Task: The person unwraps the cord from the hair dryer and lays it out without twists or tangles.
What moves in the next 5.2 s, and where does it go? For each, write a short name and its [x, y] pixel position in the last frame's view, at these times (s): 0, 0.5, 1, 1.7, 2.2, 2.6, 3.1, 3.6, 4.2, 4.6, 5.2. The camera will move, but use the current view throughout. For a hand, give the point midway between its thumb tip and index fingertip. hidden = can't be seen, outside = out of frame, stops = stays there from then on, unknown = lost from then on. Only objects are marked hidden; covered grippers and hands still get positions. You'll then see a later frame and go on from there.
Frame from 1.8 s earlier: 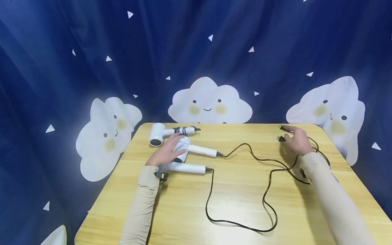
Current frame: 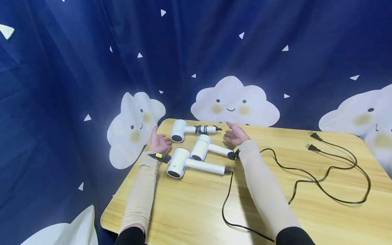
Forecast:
white hair dryer with black cord: [189, 129] [189, 129] [189, 130] [192, 124] [202, 123] [217, 125] [236, 130] [241, 132] [236, 136] [234, 138] [232, 139]
left hand: [159, 132] [163, 130] [167, 129] [170, 124] [179, 123] [194, 123] [212, 129] [217, 131] [225, 133] [226, 138] [224, 140]
right hand: [227, 125] [218, 125] [214, 130] [218, 122] [230, 120] [247, 123] [269, 131] [275, 134] [271, 138] [268, 139] [264, 141]

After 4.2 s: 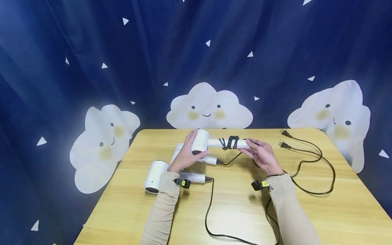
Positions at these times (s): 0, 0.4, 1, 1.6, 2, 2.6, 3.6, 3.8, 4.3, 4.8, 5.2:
white hair dryer with black cord: [213, 142] [211, 144] [209, 146] [208, 147] [210, 150] [213, 152] [210, 149] [209, 148] [207, 144] stops
left hand: [201, 140] [203, 145] [201, 147] [200, 148] [203, 149] [206, 153] [204, 149] [203, 148] [200, 145] stops
right hand: [245, 141] [243, 142] [240, 144] [247, 143] [244, 144] [240, 147] [242, 145] [241, 150] [236, 161] [233, 170] [232, 171]

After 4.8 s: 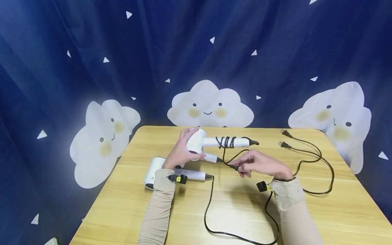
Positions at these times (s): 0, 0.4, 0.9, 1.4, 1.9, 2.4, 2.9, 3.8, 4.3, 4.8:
right hand: [234, 168] [234, 169] [240, 161] [250, 150] [256, 140] [259, 135] [258, 135] [253, 148] [251, 161] [251, 162]

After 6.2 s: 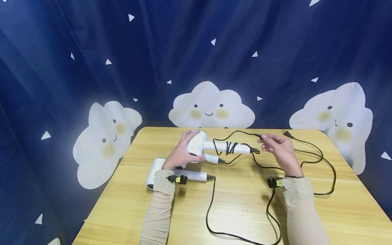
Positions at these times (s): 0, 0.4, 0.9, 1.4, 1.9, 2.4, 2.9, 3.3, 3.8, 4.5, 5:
right hand: [261, 137] [263, 132] [266, 132] [266, 137] [258, 149] [254, 162] [253, 162] [252, 157] [252, 147] [262, 137] [264, 134]

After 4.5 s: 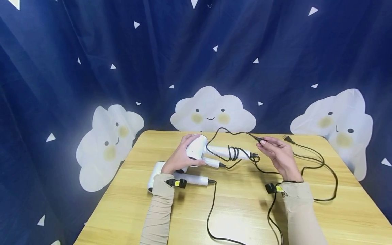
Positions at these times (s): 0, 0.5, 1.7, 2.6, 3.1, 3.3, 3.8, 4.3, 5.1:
right hand: [263, 141] [265, 138] [259, 156] [260, 158] [257, 152] [259, 148] [266, 141] [265, 139] [256, 151]

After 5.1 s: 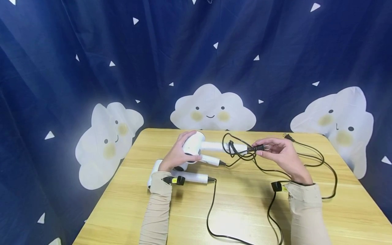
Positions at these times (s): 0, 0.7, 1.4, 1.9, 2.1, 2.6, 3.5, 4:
right hand: [256, 149] [255, 159] [254, 154] [259, 145] [261, 141] [268, 133] [260, 143] [254, 162]

